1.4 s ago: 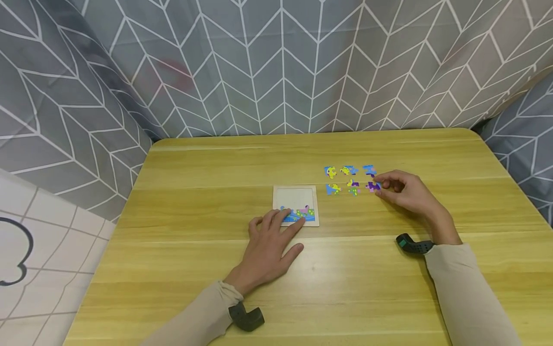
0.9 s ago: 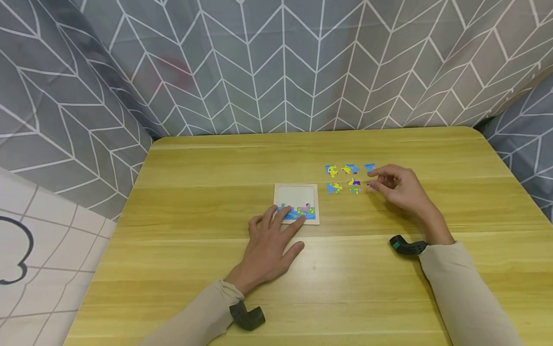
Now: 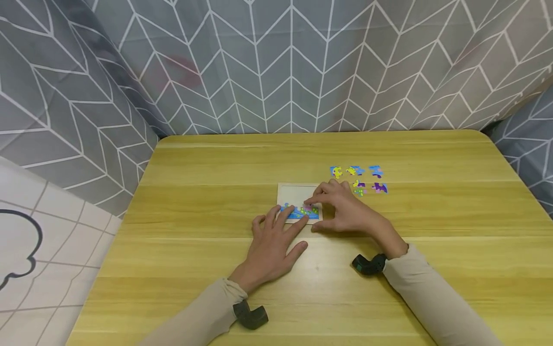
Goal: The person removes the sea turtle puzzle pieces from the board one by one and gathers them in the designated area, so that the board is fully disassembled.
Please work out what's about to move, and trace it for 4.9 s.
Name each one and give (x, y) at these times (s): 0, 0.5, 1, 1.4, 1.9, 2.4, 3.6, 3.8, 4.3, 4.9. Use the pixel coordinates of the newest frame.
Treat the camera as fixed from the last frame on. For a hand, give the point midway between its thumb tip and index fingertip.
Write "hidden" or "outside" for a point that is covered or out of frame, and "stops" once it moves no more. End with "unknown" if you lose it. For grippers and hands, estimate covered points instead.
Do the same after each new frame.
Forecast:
right hand: (306, 219) (306, 219) (307, 216) (307, 215) (307, 216) (307, 216) (304, 208) (297, 204) (289, 205) (289, 206)

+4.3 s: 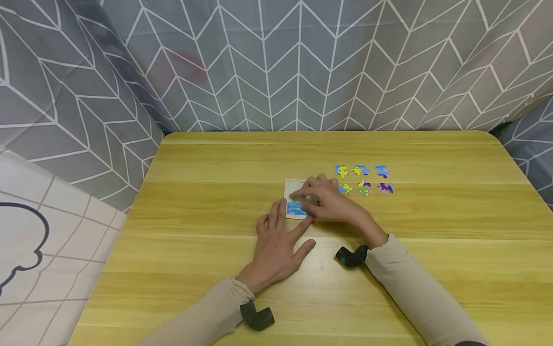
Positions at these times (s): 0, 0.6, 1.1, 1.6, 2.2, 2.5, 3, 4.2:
blue corner puzzle piece: (293, 208) (293, 208) (294, 208) (294, 208) (294, 207) (294, 207) (295, 205) (347, 210)
right hand: (294, 204) (294, 204) (295, 204) (293, 205) (293, 203) (293, 203) (295, 201) (347, 207)

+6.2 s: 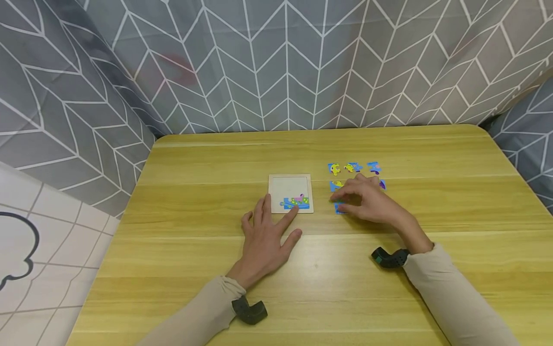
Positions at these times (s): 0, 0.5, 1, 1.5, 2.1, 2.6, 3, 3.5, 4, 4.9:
right hand: (333, 207) (325, 206) (322, 207) (308, 203) (291, 201) stops

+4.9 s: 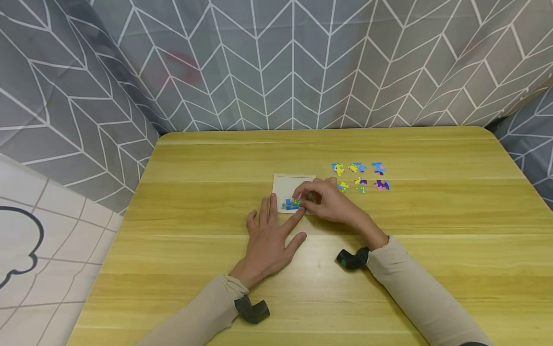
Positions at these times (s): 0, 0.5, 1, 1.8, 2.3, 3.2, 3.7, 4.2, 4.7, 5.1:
blue and green edge puzzle piece: (293, 204) (294, 200) (316, 194) (352, 202) (361, 199) (364, 206) stops
right hand: (296, 202) (297, 198) (319, 192) (359, 198) (366, 196) (368, 203) (369, 203) (366, 206) (360, 204) (349, 202)

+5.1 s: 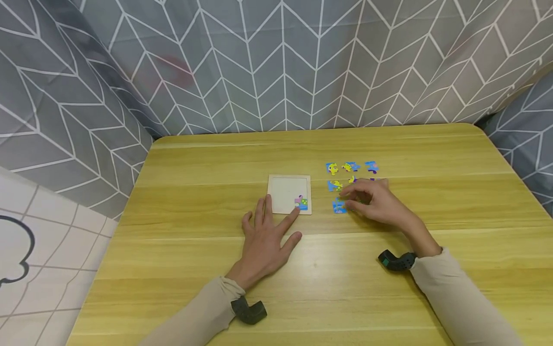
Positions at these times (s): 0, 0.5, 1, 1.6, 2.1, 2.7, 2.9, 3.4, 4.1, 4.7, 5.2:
pink, green and blue corner puzzle piece: (302, 203) (302, 203) (302, 203) (301, 203) (300, 200) (300, 200) (301, 199) (314, 188) (357, 187) (381, 200) (381, 200)
right hand: (343, 201) (322, 200) (298, 204) (298, 206) (298, 203) (298, 200) (300, 197) (314, 185) (357, 186) (381, 198) (380, 199)

